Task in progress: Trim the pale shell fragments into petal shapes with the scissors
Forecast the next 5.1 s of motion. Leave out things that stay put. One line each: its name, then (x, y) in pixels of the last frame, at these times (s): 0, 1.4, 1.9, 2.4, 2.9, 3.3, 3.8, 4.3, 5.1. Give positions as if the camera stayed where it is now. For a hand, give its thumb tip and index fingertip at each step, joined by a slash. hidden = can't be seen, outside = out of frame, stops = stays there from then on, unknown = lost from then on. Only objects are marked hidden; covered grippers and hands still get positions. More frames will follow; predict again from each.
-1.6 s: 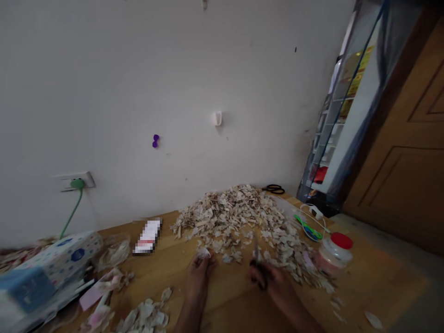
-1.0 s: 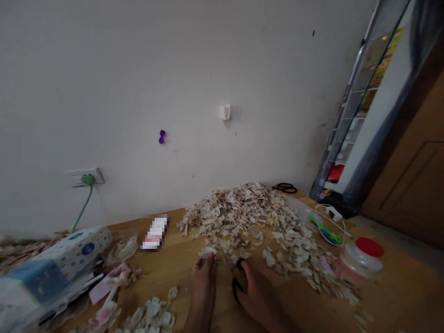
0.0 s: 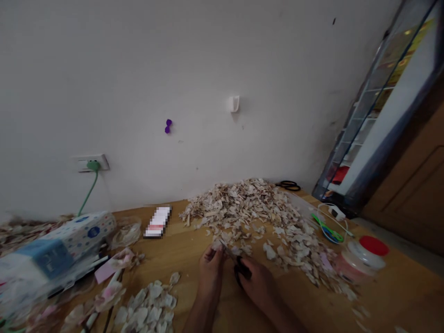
left hand: (222, 248)/(222, 244) (225, 248)/(226, 253) (224, 248)/(224, 251) (225, 249)/(224, 255) (225, 251)/(224, 258) (225, 249)/(225, 250) (225, 250)/(225, 256) (226, 253)/(227, 252) (225, 251)/(225, 255)

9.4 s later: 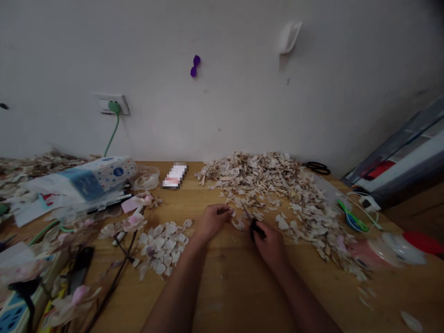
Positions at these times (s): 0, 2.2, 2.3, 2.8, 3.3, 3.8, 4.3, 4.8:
black-handled scissors: (253, 223) (302, 305) (290, 291) (260, 232) (261, 234) (258, 234) (273, 230) (278, 228)
left hand: (234, 212)/(234, 215) (280, 228)/(287, 220) (279, 225)/(284, 216) (256, 230)/(253, 221) (256, 233)/(255, 214) (253, 229)/(254, 220) (256, 227)/(253, 220) (252, 223)/(249, 222)
right hand: (254, 229)/(251, 226) (300, 317)/(287, 304) (288, 299)/(279, 293) (262, 238)/(254, 225) (265, 239)/(258, 226) (261, 242)/(253, 228) (266, 230)/(263, 226) (269, 229)/(267, 225)

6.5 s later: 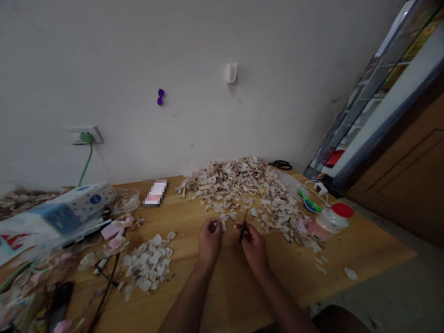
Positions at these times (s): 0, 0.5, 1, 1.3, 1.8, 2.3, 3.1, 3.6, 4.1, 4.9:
black-handled scissors: (244, 226) (225, 236) (224, 239) (225, 238) (226, 237) stops
pale shell fragment: (223, 225) (209, 218) (209, 219) (212, 219) (213, 220) (213, 219) (212, 219) (212, 219) (213, 219) (216, 220)
left hand: (223, 222)/(221, 221) (209, 216)/(206, 215) (210, 217)/(207, 216) (214, 218)/(210, 215) (215, 219)/(214, 221) (215, 219)/(213, 221) (215, 218)/(214, 220) (216, 219)/(217, 222) stops
right hand: (238, 229)/(236, 224) (223, 241)/(226, 238) (222, 245)/(227, 247) (223, 243)/(226, 248) (225, 242)/(227, 242) (227, 241)/(226, 241) (224, 240)/(226, 238) stops

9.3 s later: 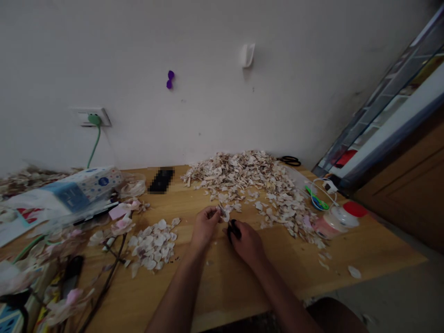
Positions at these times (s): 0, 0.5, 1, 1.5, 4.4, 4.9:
left hand: (223, 209)/(223, 213) (221, 209)/(223, 213) (218, 211)/(222, 215) (218, 211)/(220, 214) (260, 207)/(262, 206) (259, 206)/(263, 206)

